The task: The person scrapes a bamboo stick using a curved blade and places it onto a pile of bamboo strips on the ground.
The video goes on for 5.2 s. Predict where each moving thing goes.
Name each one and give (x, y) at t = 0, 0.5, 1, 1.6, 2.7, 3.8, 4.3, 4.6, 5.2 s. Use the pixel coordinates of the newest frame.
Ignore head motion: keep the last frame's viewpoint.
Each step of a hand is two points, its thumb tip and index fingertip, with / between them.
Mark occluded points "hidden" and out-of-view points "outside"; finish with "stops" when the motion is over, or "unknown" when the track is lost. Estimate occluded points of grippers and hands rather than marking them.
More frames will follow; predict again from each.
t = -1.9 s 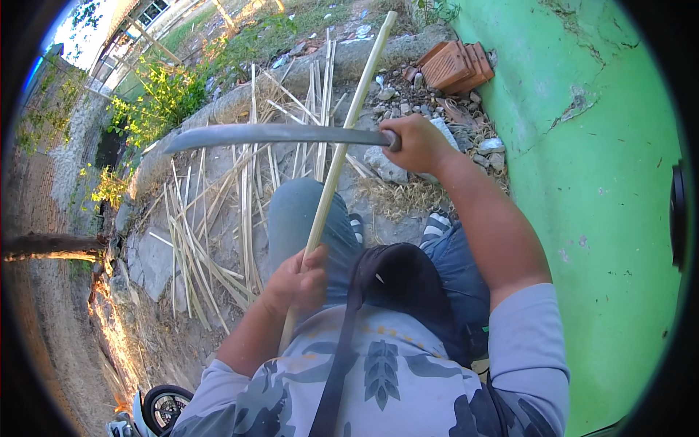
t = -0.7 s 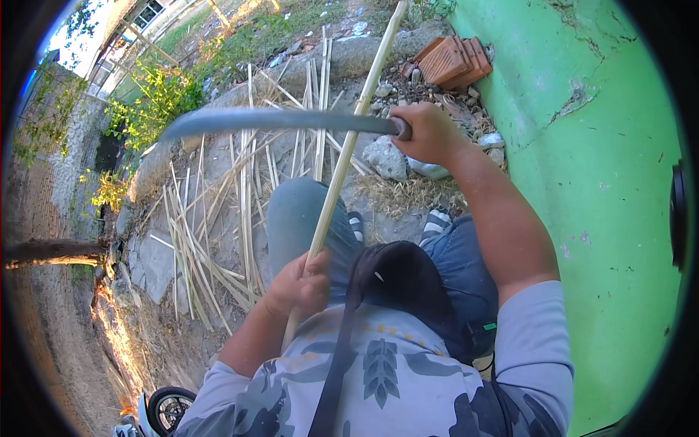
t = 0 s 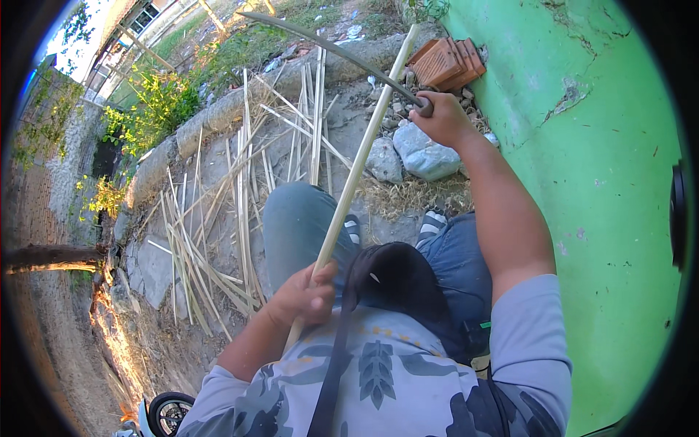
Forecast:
curved steel machete: (341, 52) (376, 40) (301, 86) (290, 129) (285, 129) (465, 47) (490, 53) (489, 60) (497, 60)
long bamboo stick: (351, 186) (348, 173) (332, 177) (341, 177) (341, 178) (343, 181) (345, 164) (352, 162) (355, 167)
left hand: (319, 301)/(313, 278) (315, 304)/(309, 278) (310, 294)/(304, 272) (316, 303)/(309, 278) (316, 299)/(310, 276) (310, 259)/(297, 233) unknown
right hand: (410, 116)/(414, 112) (415, 107)/(424, 105) (392, 131)/(392, 123) (387, 139)/(389, 131) (386, 133)/(391, 127) (425, 78)/(417, 82) (443, 67)/(439, 68) (447, 70)/(443, 71) (449, 77)/(445, 77)

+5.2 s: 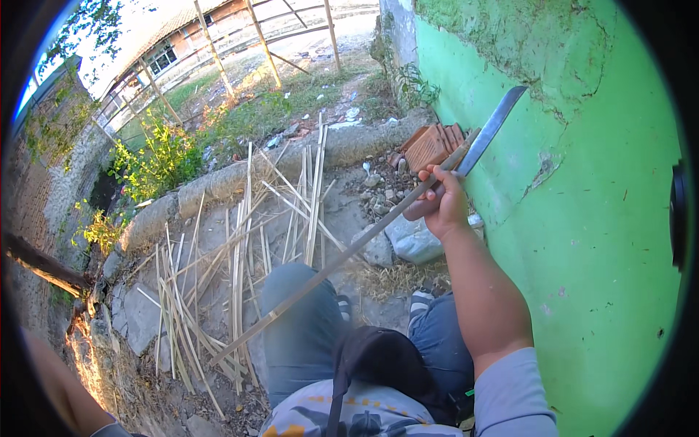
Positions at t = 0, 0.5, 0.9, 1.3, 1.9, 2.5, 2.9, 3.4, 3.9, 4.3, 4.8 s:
curved steel machete: (478, 147) (477, 144) (477, 146) (477, 152) (476, 144) (448, 128) (313, 159) (297, 213) (281, 250) (290, 250) (303, 216)
long bamboo stick: (352, 250) (350, 245) (351, 245) (349, 250) (353, 241) (346, 241) (303, 236) (309, 253) stops
right hand: (436, 168)/(433, 167) (434, 165)/(431, 165) (436, 165)/(431, 166) (438, 168)/(434, 168) (438, 168)/(434, 167) (414, 164)/(408, 169) (377, 212)/(391, 207) (374, 236)/(377, 231) (361, 237)/(365, 233) (369, 236)/(371, 229) (380, 224)/(383, 219)

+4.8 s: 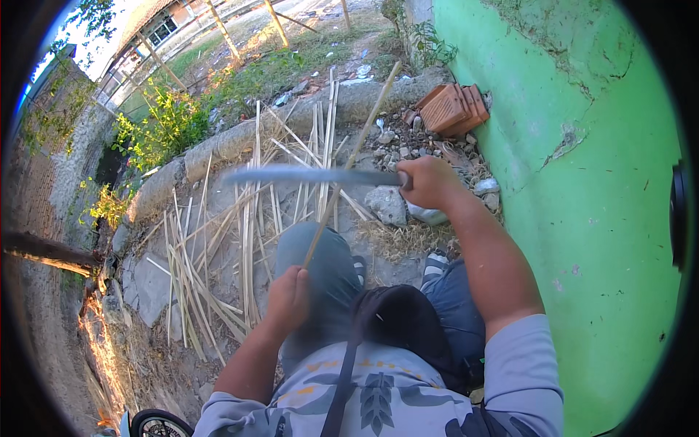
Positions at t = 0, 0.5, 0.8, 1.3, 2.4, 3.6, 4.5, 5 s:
curved steel machete: (319, 176) (327, 155) (319, 176) (339, 132) (345, 155) (365, 124) (319, 185) (311, 194)
long bamboo stick: (324, 219) (326, 218) (331, 224) (335, 220) (337, 220) (336, 216) (342, 218) (342, 213)
left hand: (302, 271)/(305, 276) (306, 270)/(307, 273) (316, 276)/(307, 277) (329, 284)/(308, 278) (325, 283)/(306, 280) (307, 307)/(293, 305) (324, 282)/(321, 292) (338, 280)/(326, 280)
right hand: (399, 186)/(402, 180) (404, 179)/(405, 176) (400, 180)/(402, 178) (411, 174)/(415, 169) (420, 170)/(424, 167) (437, 157)/(438, 154) (403, 186)/(406, 182) (400, 192)/(400, 186)

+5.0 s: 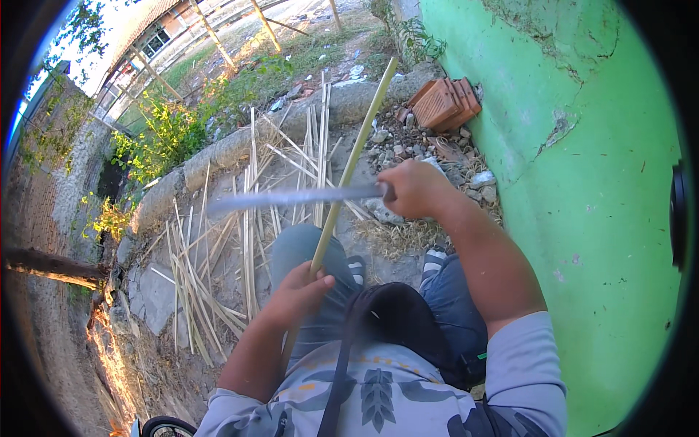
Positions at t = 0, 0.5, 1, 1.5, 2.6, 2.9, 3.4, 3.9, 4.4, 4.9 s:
curved steel machete: (303, 197) (308, 148) (301, 197) (271, 220) (275, 208) (278, 193) (286, 219) (297, 155) (297, 155) (297, 174)
long bamboo stick: (333, 213) (328, 213) (337, 215) (328, 200) (329, 203) (333, 205) (347, 210) (344, 211) (349, 207) (353, 212)
left hand: (332, 280)/(320, 280) (333, 286)/(320, 280) (336, 286)/(323, 280) (312, 294)/(309, 279) (300, 289)/(305, 281) (302, 292)/(309, 282) (310, 297)/(314, 287) (314, 297)/(316, 288) (314, 302)/(316, 291) (320, 303)/(322, 292)
right hand: (390, 189)/(391, 184) (390, 176)/(391, 173) (393, 197)/(393, 190) (374, 207)/(375, 199) (378, 200)/(381, 191) (379, 192)/(380, 186) (382, 193)/(381, 187) (392, 180)/(389, 172) (393, 179)/(394, 168) (396, 177)/(397, 168)

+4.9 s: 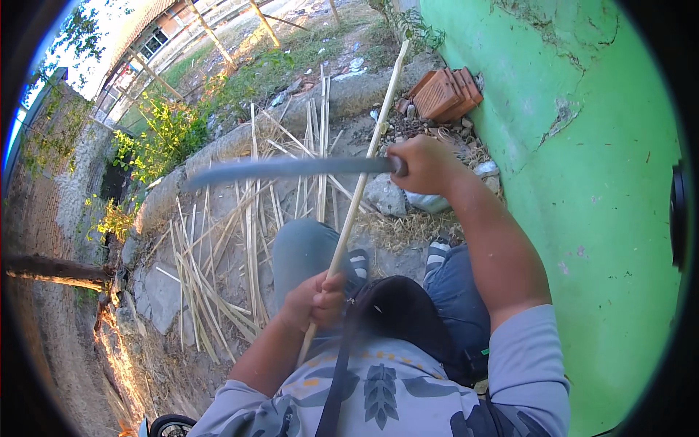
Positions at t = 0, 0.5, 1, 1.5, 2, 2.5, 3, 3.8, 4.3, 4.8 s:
curved steel machete: (297, 167) (312, 160) (332, 113) (325, 149) (334, 135) (329, 154) (334, 150) (364, 97) (375, 89) (391, 79)
long bamboo stick: (354, 204) (359, 204) (362, 201) (337, 208) (348, 212) (355, 213) (356, 211) (365, 211) (375, 212) (383, 208)
left hand: (321, 298)/(323, 286) (320, 302)/(322, 289) (321, 253)/(342, 274) (313, 261)/(323, 281) (328, 268)/(333, 287) (332, 271)/(336, 290) (335, 275)/(336, 291) (338, 280)/(339, 297) (343, 282)/(343, 301) (345, 286)/(347, 304)
right hand: (397, 168)/(398, 159) (406, 161)/(404, 151) (411, 153)/(421, 141) (413, 163)/(416, 152) (415, 153)/(418, 150) (417, 154)/(418, 151) (424, 152)/(425, 146) (439, 140)/(440, 137) (446, 138)/(446, 131) (456, 135)/(457, 128)

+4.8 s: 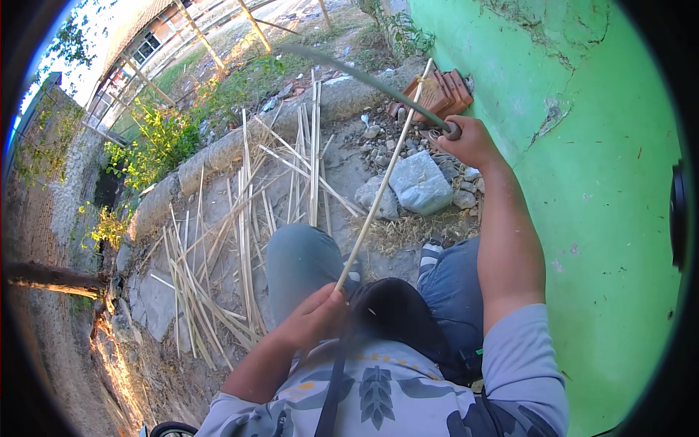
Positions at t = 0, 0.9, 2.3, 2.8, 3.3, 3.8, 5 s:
curved steel machete: (377, 84) (383, 84) (420, 49) (309, 192) (297, 218) (296, 188) (301, 183)
long bamboo stick: (371, 213) (370, 216) (329, 210) (331, 212) (328, 223) stops
left hand: (336, 291)/(338, 308) (337, 291)/(338, 310) (297, 251)/(321, 275) (301, 249)/(319, 272) (300, 250)/(321, 274) (309, 252)/(322, 272) (322, 269)/(320, 274)
right hand: (443, 138)/(443, 131) (450, 130)/(451, 126) (450, 126)/(453, 122) (391, 178)/(390, 172) (374, 204)/(376, 198) (372, 192)/(375, 192) (374, 190)/(374, 188)

